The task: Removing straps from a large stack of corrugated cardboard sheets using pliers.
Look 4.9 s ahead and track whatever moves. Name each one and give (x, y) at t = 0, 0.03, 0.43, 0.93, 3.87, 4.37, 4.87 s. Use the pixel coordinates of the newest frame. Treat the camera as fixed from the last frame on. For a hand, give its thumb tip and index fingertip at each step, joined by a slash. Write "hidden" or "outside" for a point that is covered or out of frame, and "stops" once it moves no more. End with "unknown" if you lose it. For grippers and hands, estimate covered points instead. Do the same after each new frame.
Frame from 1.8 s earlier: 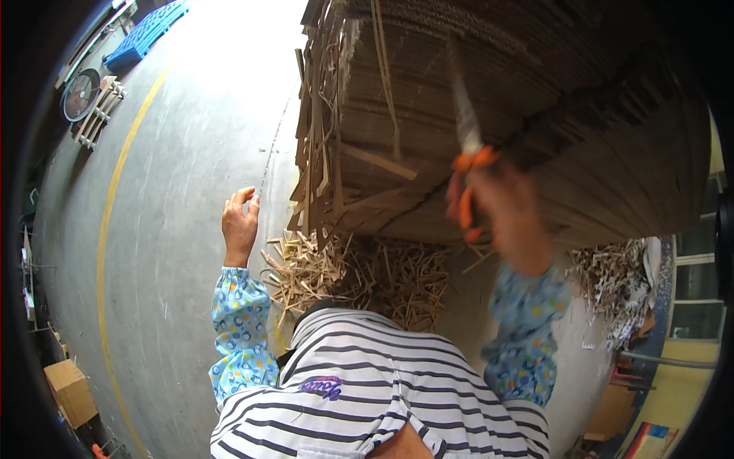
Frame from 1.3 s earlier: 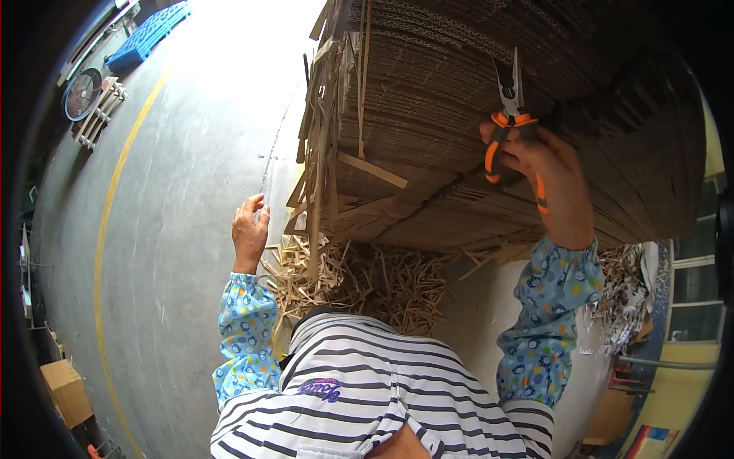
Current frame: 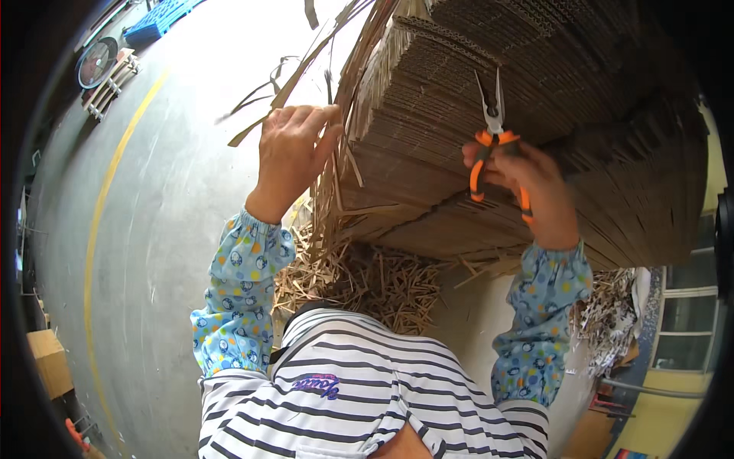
orange-handled needle-nose pliers: (495, 134) (497, 128) (500, 124) (507, 174) (535, 158) (454, 172) (441, 230)
left hand: (336, 127)/(334, 107) (338, 129)/(338, 110) (363, 148)/(365, 120) (351, 130)/(354, 104) unknown
right hand: (501, 162)/(476, 147) (507, 146)/(481, 132) (511, 141)/(482, 147) (512, 198)/(487, 182) (547, 184)/(515, 163) (472, 199)/(450, 201) (445, 245)/(433, 238)

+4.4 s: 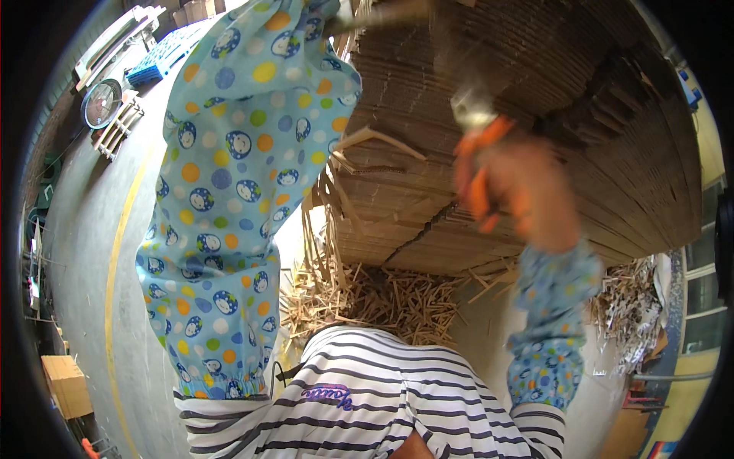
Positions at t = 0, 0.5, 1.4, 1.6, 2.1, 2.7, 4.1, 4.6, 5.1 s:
orange-handled needle-nose pliers: (481, 130) (471, 215) (521, 108) (530, 93) (546, 101) (471, 209) (590, 70) (593, 102) (605, 64)
V-shaped cardboard strip: hidden hidden hidden hidden hidden hidden (492, 95) (489, 124) (482, 37)
right hand: (504, 154)/(481, 165) (477, 231)/(464, 227) (534, 126)/(507, 127) (533, 117)/(504, 126) (557, 117)/(539, 133) (481, 232)/(463, 217) (611, 93)/(580, 85) (614, 117)/(585, 99) (603, 71)/(587, 101)

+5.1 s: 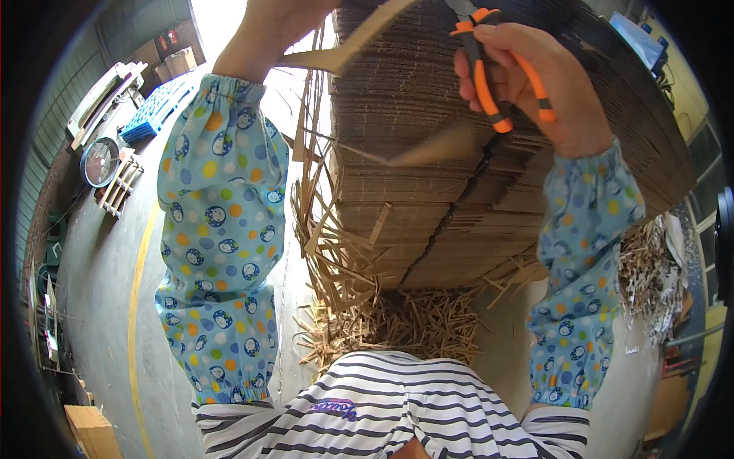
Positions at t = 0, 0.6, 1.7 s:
orange-handled needle-nose pliers: (474, 22) (492, 40) (402, 239)
V-shaped cardboard strip: (342, 60) (391, 149) hidden
left hand: outside outside (377, 226)/(403, 194)
right hand: (473, 31)/(470, 70) (500, 70)/(472, 70) (400, 254)/(397, 258)

